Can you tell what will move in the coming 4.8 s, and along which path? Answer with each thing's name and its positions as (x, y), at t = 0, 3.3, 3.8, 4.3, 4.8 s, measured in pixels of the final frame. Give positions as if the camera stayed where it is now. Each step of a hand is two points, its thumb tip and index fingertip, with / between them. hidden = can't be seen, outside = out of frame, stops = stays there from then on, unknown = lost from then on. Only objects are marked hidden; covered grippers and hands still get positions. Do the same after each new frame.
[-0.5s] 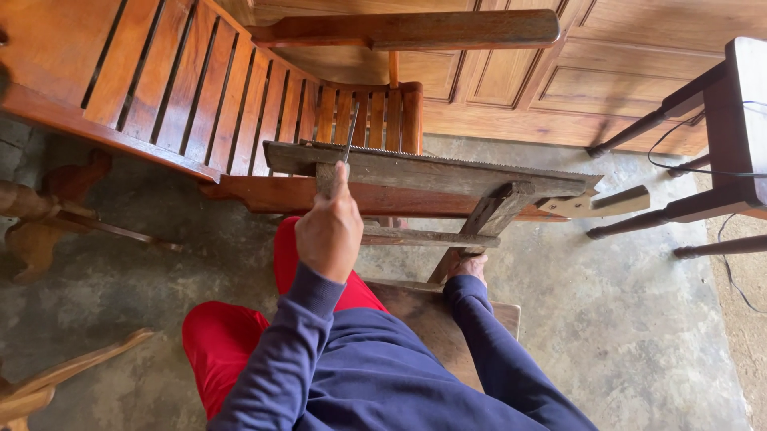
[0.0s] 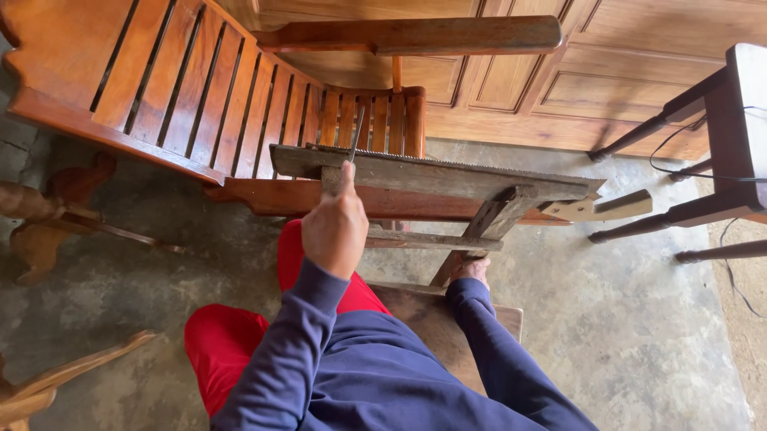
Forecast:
slim metal file with handle: (355, 146) (353, 159) (349, 153) (353, 144) (348, 173)
left hand: (352, 197)/(341, 161) (350, 207)/(339, 173) (347, 195)/(337, 161) (343, 179)/(339, 151) (339, 232)/(333, 187)

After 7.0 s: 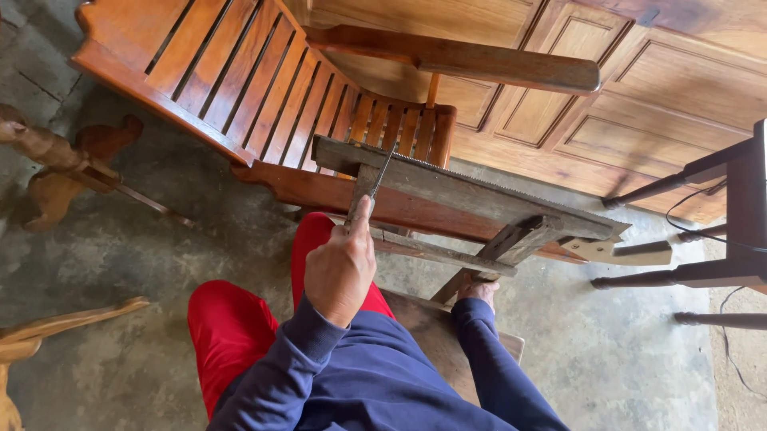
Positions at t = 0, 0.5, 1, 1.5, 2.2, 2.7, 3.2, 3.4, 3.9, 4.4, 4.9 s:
slim metal file with handle: (379, 181) (392, 156) (395, 153) (392, 156) (392, 152) (390, 153) (390, 153) (382, 174) (381, 172) (379, 179) (390, 155)
left hand: (367, 233)/(363, 195) (380, 208)/(375, 168) (381, 203)/(378, 165) (379, 204)/(376, 167) (377, 205)/(375, 167) (378, 201)/(375, 162) (380, 199)/(378, 161) (369, 226)/(368, 183) (370, 211)/(368, 179) (367, 227)/(365, 191) (377, 201)/(378, 161)

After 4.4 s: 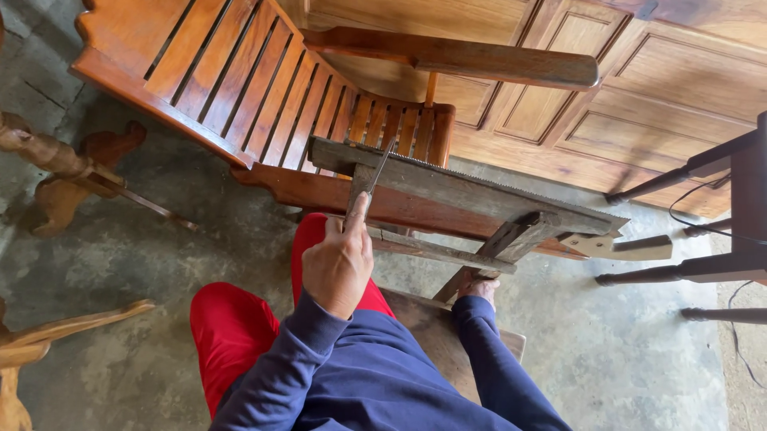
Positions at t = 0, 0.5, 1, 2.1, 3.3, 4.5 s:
slim metal file with handle: (375, 178) (386, 155) (388, 147) (393, 145) (379, 172) (385, 159)
left hand: (364, 227)/(361, 191) (374, 201)/(374, 161) (386, 188)/(379, 154) (382, 189)/(380, 152) (366, 217)/(365, 176) (373, 204)/(372, 167)

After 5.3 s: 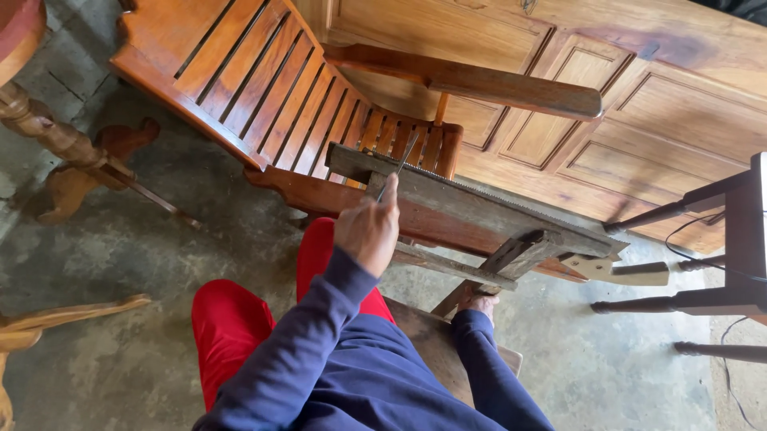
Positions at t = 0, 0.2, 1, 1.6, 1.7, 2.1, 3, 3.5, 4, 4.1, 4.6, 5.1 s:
slim metal file with handle: (401, 165) (392, 182) (372, 205) (395, 173) (398, 171) (401, 167) (410, 157) (400, 167) (403, 165) (403, 164) (401, 172) (404, 174)
left hand: (392, 208)/(388, 175) (378, 224)/(378, 188) (360, 253)/(359, 216) (380, 219)/(380, 184) (391, 209)/(386, 175) (393, 207)/(391, 173) (402, 183)/(401, 160) (391, 187)/(392, 169) (390, 203)/(391, 169) (389, 203)/(390, 171) (391, 215)/(391, 184) (391, 212)/(390, 184)

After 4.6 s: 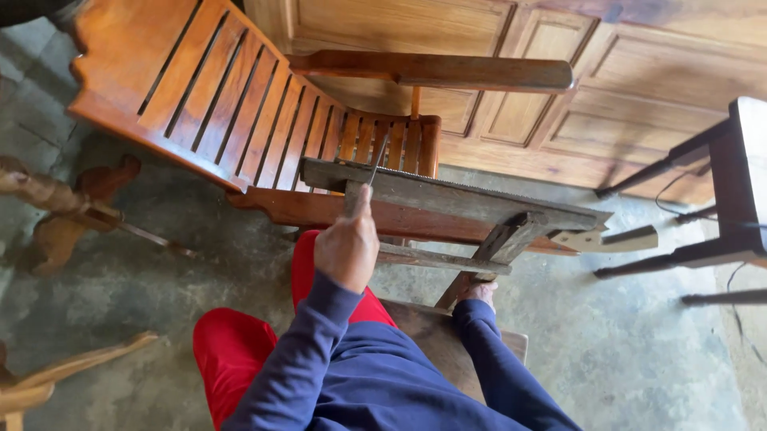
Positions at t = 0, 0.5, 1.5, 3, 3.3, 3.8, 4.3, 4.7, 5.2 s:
slim metal file with handle: (372, 175) (376, 176) (377, 175) (380, 165) (375, 191) (372, 192) (373, 186) (379, 171) (375, 171)

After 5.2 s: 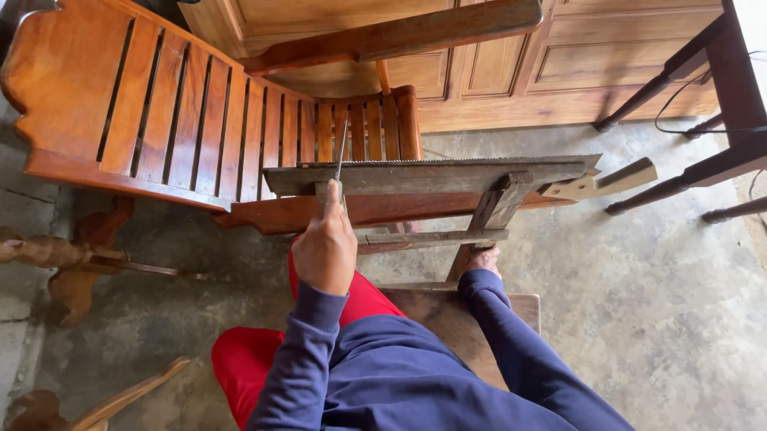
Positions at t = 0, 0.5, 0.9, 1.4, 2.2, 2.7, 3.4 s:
slim metal file with handle: (339, 164) (343, 158) (326, 222) (335, 201) (341, 179) (342, 163) (339, 166)
left hand: (344, 213)/(330, 183) (347, 205)/(334, 174) (323, 279)/(311, 246) (333, 255)/(325, 221) (342, 225)/(332, 194) (339, 208)/(330, 178) (342, 215)/(330, 183)

